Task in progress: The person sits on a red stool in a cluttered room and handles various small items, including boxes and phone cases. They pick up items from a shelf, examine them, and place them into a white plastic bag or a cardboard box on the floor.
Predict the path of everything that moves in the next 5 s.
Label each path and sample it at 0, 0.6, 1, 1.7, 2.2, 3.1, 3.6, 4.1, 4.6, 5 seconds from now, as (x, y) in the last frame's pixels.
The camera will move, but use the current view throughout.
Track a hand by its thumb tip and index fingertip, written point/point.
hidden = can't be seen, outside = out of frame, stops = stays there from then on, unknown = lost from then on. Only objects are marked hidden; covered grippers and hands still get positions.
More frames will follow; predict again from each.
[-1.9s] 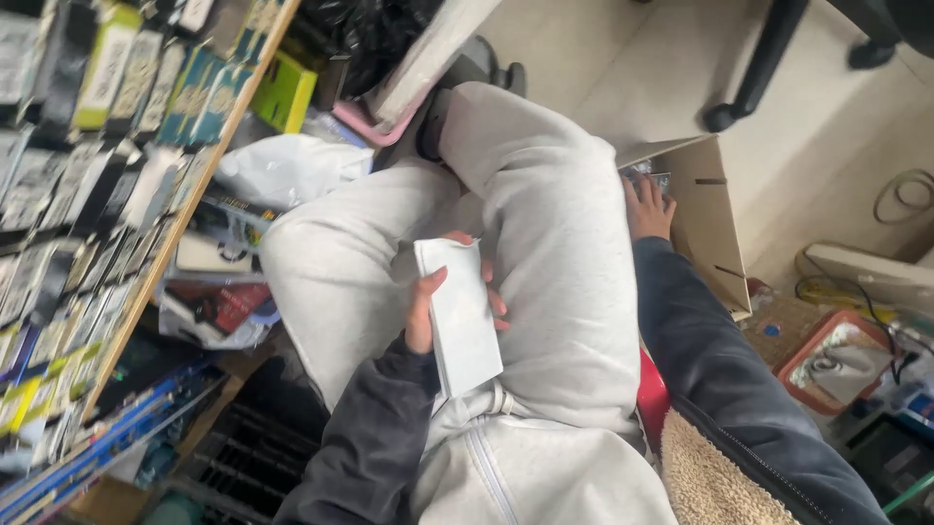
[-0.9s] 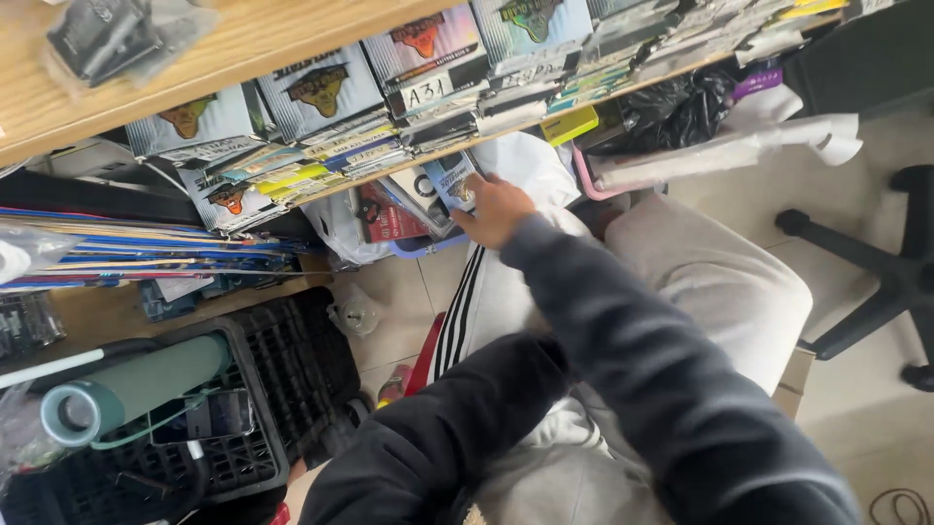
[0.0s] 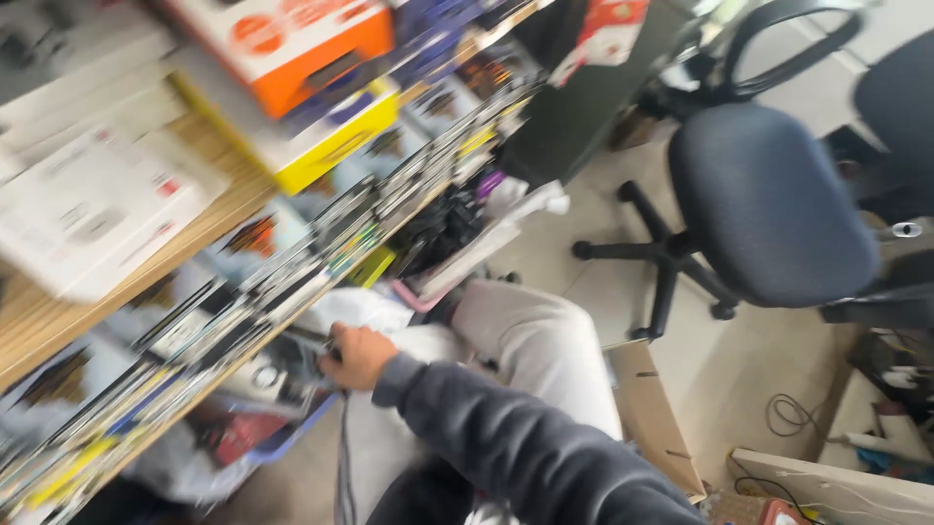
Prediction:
stack of white protector sleeves: (461, 377) (429, 419) (388, 407) (421, 419) (361, 424) (337, 423) (376, 396) hidden hidden hidden
silver and black screen protector box: (318, 350) (491, 309) (471, 348) (452, 363) (438, 401) (439, 416) (428, 397) (423, 386) stops
left hand: (443, 442)/(453, 430) (415, 392)/(409, 371) (393, 400)/(378, 359) (410, 390)/(405, 358) (323, 416)/(310, 376) (282, 422)/(269, 396) (362, 396)/(389, 360) (385, 388)/(386, 348) stops
right hand: (325, 363)/(337, 344) (496, 299)/(496, 267) (466, 318)/(471, 295) (434, 364)/(445, 307) (453, 444)/(407, 381) (441, 457)/(394, 387) (428, 434)/(398, 355) stops

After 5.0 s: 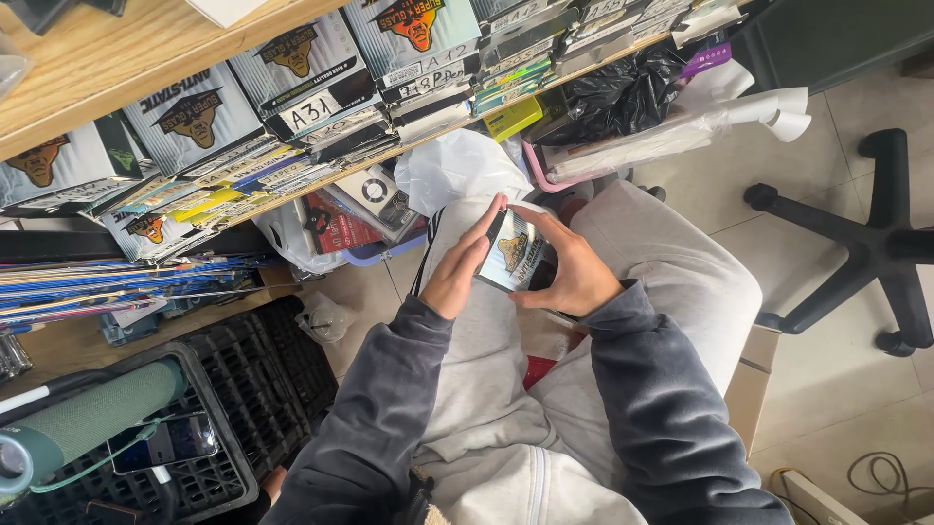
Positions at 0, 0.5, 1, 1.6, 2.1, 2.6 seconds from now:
silver and black screen protector box: (520, 255) (513, 257) (500, 253) (504, 247) (706, 187) (743, 354)
left hand: (484, 240)/(500, 196) (481, 233)/(493, 195) (474, 235)/(488, 192) (485, 244)/(487, 189) (466, 227)/(495, 197) (464, 261)/(493, 219)
right hand: (509, 302)/(513, 209) (502, 298)/(503, 201) (491, 292)/(496, 201) (494, 287)/(505, 195) (647, 228)/(768, 129) (723, 373)/(776, 322)

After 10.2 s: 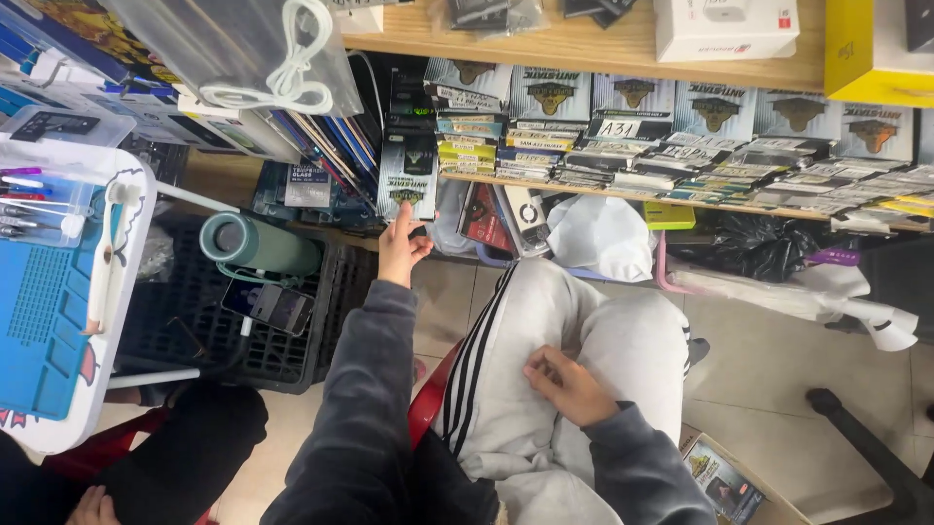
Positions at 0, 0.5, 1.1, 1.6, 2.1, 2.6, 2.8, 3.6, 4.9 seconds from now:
silver and black screen protector box: (407, 175) (446, 243) (407, 192) (613, 306) (613, 297) (627, 305) (625, 306) (624, 301) (862, 385)
left hand: (407, 203)/(421, 215) (427, 271)/(448, 289) (413, 248)/(398, 246) (551, 307)/(551, 330) (549, 299)/(553, 310) (556, 311)/(562, 309) (549, 305)/(562, 306) (559, 301)/(563, 281) (518, 273)/(527, 266)
right hand: (527, 368)/(530, 375) (537, 355)/(534, 365) (547, 365)/(541, 366) (627, 332)/(607, 321) (621, 317)/(602, 315) (632, 331)/(618, 317) (630, 330)/(618, 316) (630, 330)/(622, 312) (876, 404)/(854, 381)

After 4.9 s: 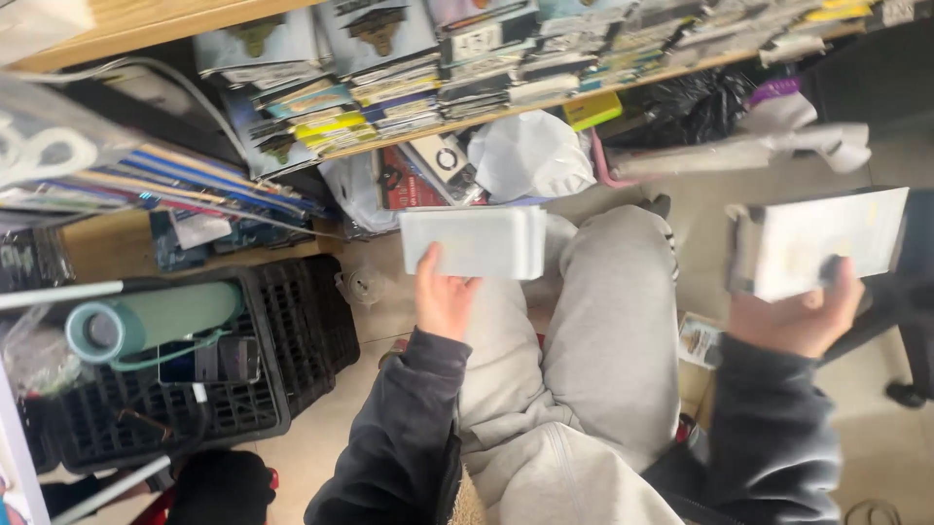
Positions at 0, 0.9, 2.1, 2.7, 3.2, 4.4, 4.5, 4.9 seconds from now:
silver and black screen protector box: (820, 242) (684, 408) hidden (732, 402) (732, 402) hidden hidden hidden
stack of white protector sleeves: (473, 242) (496, 287) (488, 276) (490, 271) (509, 266) (507, 275) (498, 270) (493, 272)
black and gold screen protector: hidden hidden hidden hidden hidden (553, 192) (539, 186) (621, 176)
left hand: (438, 245)/(449, 230) (495, 252)/(496, 257) (507, 255)/(485, 243) (467, 252)/(460, 235) (481, 248)/(495, 245) (505, 260)/(505, 271) (499, 254)/(504, 261) (493, 254)/(502, 254)
right hand: (837, 261)/(811, 239) (720, 427)/(708, 432) (517, 244)/(530, 237) (534, 221)/(537, 225) (556, 203)/(553, 188) (556, 197)/(553, 206) (536, 205)/(534, 215) (640, 163)/(628, 177)

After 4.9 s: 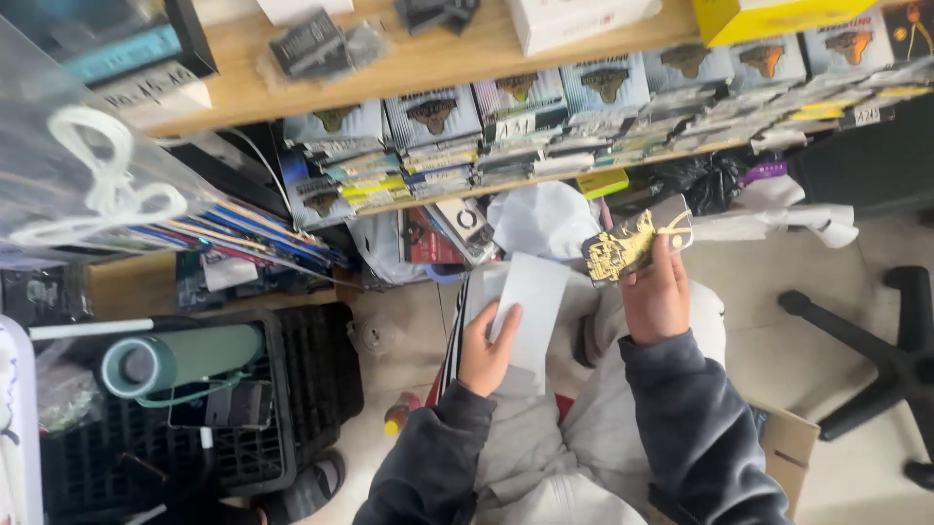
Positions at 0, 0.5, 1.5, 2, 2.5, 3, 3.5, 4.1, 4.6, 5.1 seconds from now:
stack of white protector sleeves: (518, 324) (506, 329) (505, 329) (506, 329) (507, 330) (503, 327) (499, 328) (499, 325) (506, 334) (512, 328)
black and gold screen protector: (638, 241) (551, 270) (534, 268) (533, 266) (539, 270) (532, 265) (517, 259) (507, 255) (535, 269) (536, 267)
left hand: (519, 307)/(526, 307) (519, 306)/(529, 306) (505, 301)/(513, 292) (506, 304)/(515, 293) (508, 306)/(516, 295) (501, 300)/(513, 294) (490, 296)/(503, 292) (483, 297)/(492, 288) (506, 299)/(514, 290) (506, 299)/(518, 297)
right hand: (655, 230)/(644, 242) (563, 257)/(561, 264) (561, 267)/(564, 226) (558, 267)/(564, 225) (526, 300)/(515, 264) (520, 306)/(503, 273) (512, 316)/(492, 293) (511, 319)/(493, 300) (561, 269)/(575, 222) (543, 277)/(544, 233)

